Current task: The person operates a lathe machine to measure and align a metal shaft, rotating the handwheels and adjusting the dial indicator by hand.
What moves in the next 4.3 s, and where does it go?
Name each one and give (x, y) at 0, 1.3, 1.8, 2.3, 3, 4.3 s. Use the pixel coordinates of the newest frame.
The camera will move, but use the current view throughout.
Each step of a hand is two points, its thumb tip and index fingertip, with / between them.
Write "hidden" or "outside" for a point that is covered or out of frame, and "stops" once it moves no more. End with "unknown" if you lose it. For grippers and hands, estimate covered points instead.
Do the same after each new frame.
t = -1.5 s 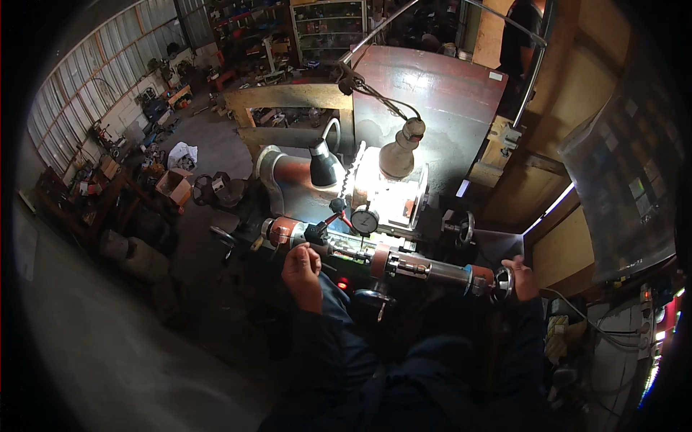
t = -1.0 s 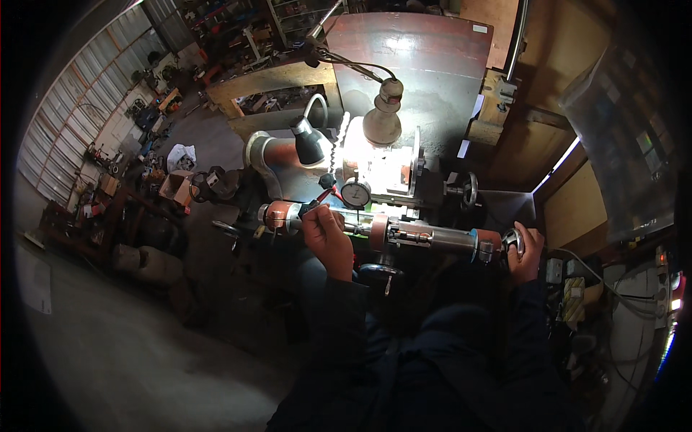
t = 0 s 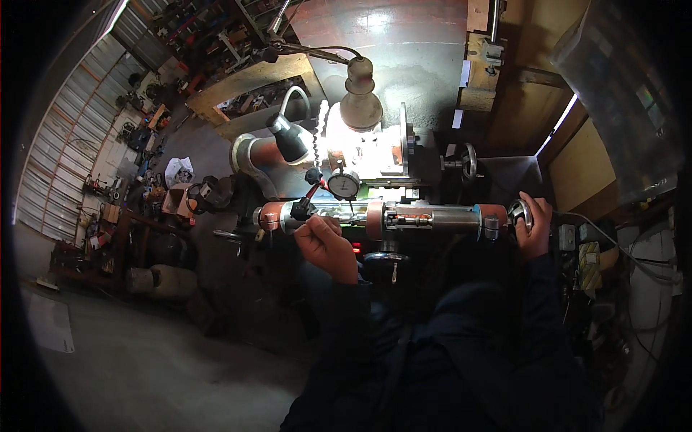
small thin stick: (324, 217) (346, 214) (345, 215) hidden hidden hidden
left hand: (314, 218)/(318, 224) (346, 215)/(347, 215) (342, 218)/(345, 217) (378, 252)/(378, 253) (452, 289)/(448, 286) (452, 285)/(448, 282)
right hand: (522, 223)/(523, 195) (521, 223)/(522, 196) (528, 218)/(529, 198) (526, 207)/(523, 205) (538, 211)/(533, 215) (525, 200)/(522, 204)

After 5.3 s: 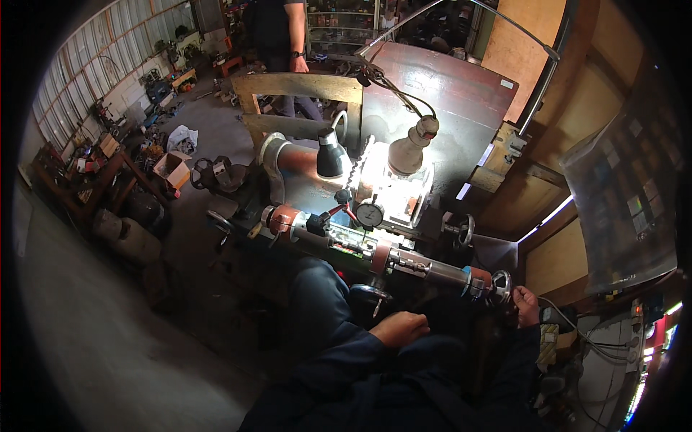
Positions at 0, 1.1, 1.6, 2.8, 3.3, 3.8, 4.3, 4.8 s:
small thin stick: hidden (351, 241) (362, 246) (354, 250) (352, 251) (326, 253) (310, 245) (318, 247)
left hand: (427, 329)/(424, 326) (350, 242)/(353, 238) (351, 247)/(359, 242) (364, 244)/(362, 241) (361, 245)/(358, 241) (332, 242)/(327, 241) (321, 246)/(313, 239) (313, 247)/(320, 248)
right hand: (514, 291)/(510, 293) (375, 226)/(384, 206) (375, 227)/(385, 208) (373, 233)/(373, 224) (374, 232)/(376, 222) (375, 234)/(378, 217) (528, 275)/(523, 269) (512, 269)/(509, 268)

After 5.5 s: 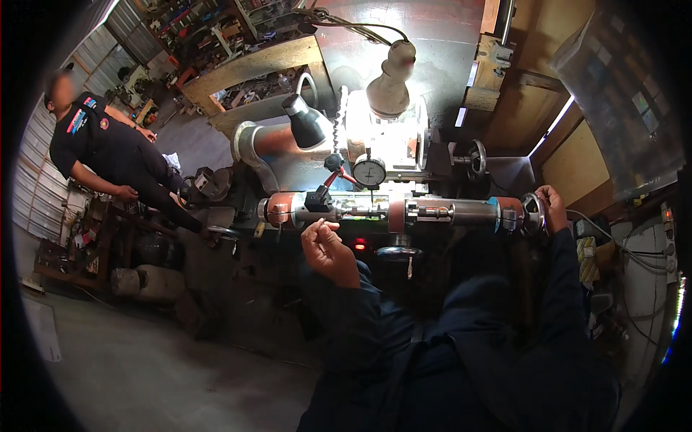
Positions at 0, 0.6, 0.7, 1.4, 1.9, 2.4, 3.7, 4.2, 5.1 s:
small thin stick: (331, 225) (329, 224) (330, 225) (365, 213) (368, 212) (370, 214) (373, 217) (337, 220) (342, 216)
left hand: (322, 226)/(323, 222) (323, 227)/(324, 220) (323, 227)/(324, 220) (367, 217)/(365, 215) (371, 218)/(368, 219) (376, 215)/(371, 217) (380, 218)/(374, 222) (340, 225)/(341, 224) (343, 220)/(340, 220)
right hand: (538, 193)/(537, 195) (529, 226)/(527, 226) (534, 229)/(532, 231) (527, 232)/(534, 227) (517, 238)/(533, 224) (516, 239)/(534, 224) (520, 237)/(536, 223) (539, 238)/(536, 230) (525, 216)/(521, 215)

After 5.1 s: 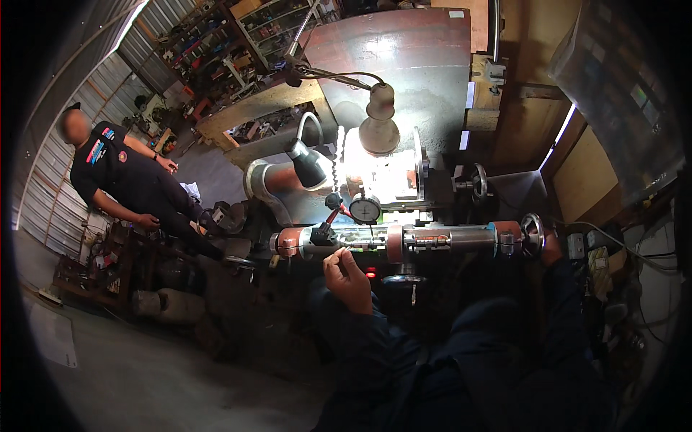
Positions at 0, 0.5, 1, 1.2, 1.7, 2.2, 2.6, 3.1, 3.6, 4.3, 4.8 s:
small thin stick: (346, 248) (360, 245) (368, 243) (369, 244) (373, 246) (372, 245) (358, 249) (341, 253) (325, 257) (328, 255) (331, 253)
left hand: (347, 252)/(345, 252) (361, 249)/(358, 247) (369, 248)/(369, 247) (370, 249)/(369, 250) (377, 249)/(374, 252) (382, 251)/(377, 252) (383, 253)/(377, 251) (351, 260)/(351, 259) (323, 264)/(324, 261) (327, 260)/(329, 258) (331, 259)/(333, 257)
right hand: (531, 235)/(527, 234) (544, 253)/(542, 253) (534, 250)/(530, 243) (532, 248)/(528, 241) (533, 248)/(528, 242) (538, 248)/(532, 243) (540, 248)/(534, 242) (541, 251)/(538, 243) (551, 226)/(548, 228) (535, 225)/(530, 227) (543, 252)/(541, 253)

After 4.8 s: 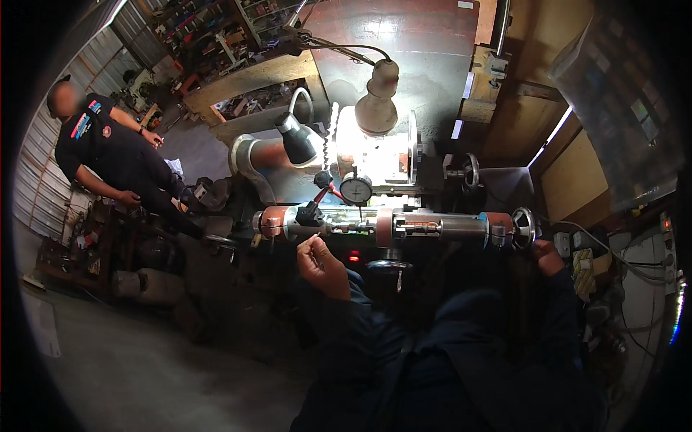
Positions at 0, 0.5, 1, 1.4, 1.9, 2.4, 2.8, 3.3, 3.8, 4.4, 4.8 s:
small thin stick: (317, 234) (330, 229) (330, 231) (334, 229) (349, 226) (356, 226) (360, 228) (364, 230) (361, 230) hidden hidden
left hand: (317, 241)/(318, 239) (332, 234)/(332, 234) (331, 236)/(331, 235) (333, 234)/(333, 234) (351, 231)/(348, 231) (358, 232)/(356, 229) (362, 235)/(359, 234) (366, 233)/(362, 236) (368, 237)/(362, 237) (367, 237)/(362, 235) (456, 284)/(456, 283)
right hand: (529, 247)/(528, 248) (540, 226)/(536, 233) (531, 201)/(526, 211) (522, 216)/(519, 220) (536, 240)/(532, 248) (527, 246)/(522, 244) (520, 240)/(516, 239) (520, 239)/(515, 238) (520, 239)/(517, 237) (521, 239)/(516, 235) (534, 248)/(532, 245)

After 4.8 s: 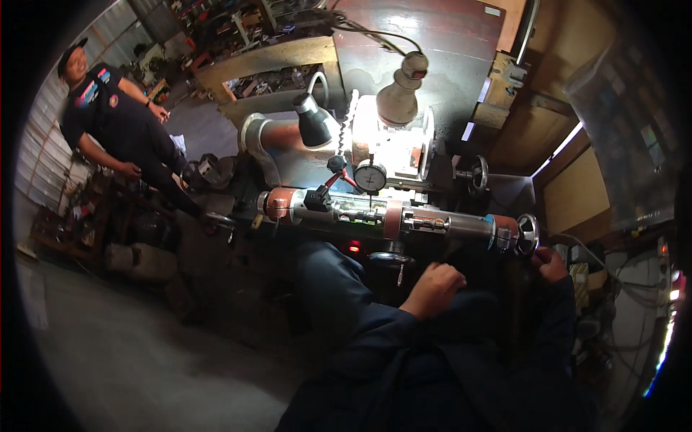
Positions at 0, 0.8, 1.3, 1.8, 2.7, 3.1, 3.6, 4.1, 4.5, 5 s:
left hand: (456, 283)/(456, 282) (443, 294)/(441, 291) (442, 293)/(442, 290) (440, 294)/(441, 291) (441, 293)/(440, 291) (439, 293)/(439, 291) (441, 293)/(439, 292) (438, 295)/(437, 293) (437, 296)/(435, 293) (449, 286)/(448, 286)
right hand: (533, 256)/(532, 253) (529, 224)/(525, 228) (536, 252)/(535, 256) (545, 237)/(539, 243) (542, 208)/(536, 215) (527, 227)/(525, 226) (533, 250)/(528, 252) (538, 248)/(535, 248) (540, 244)/(537, 245) (545, 227)/(543, 224)

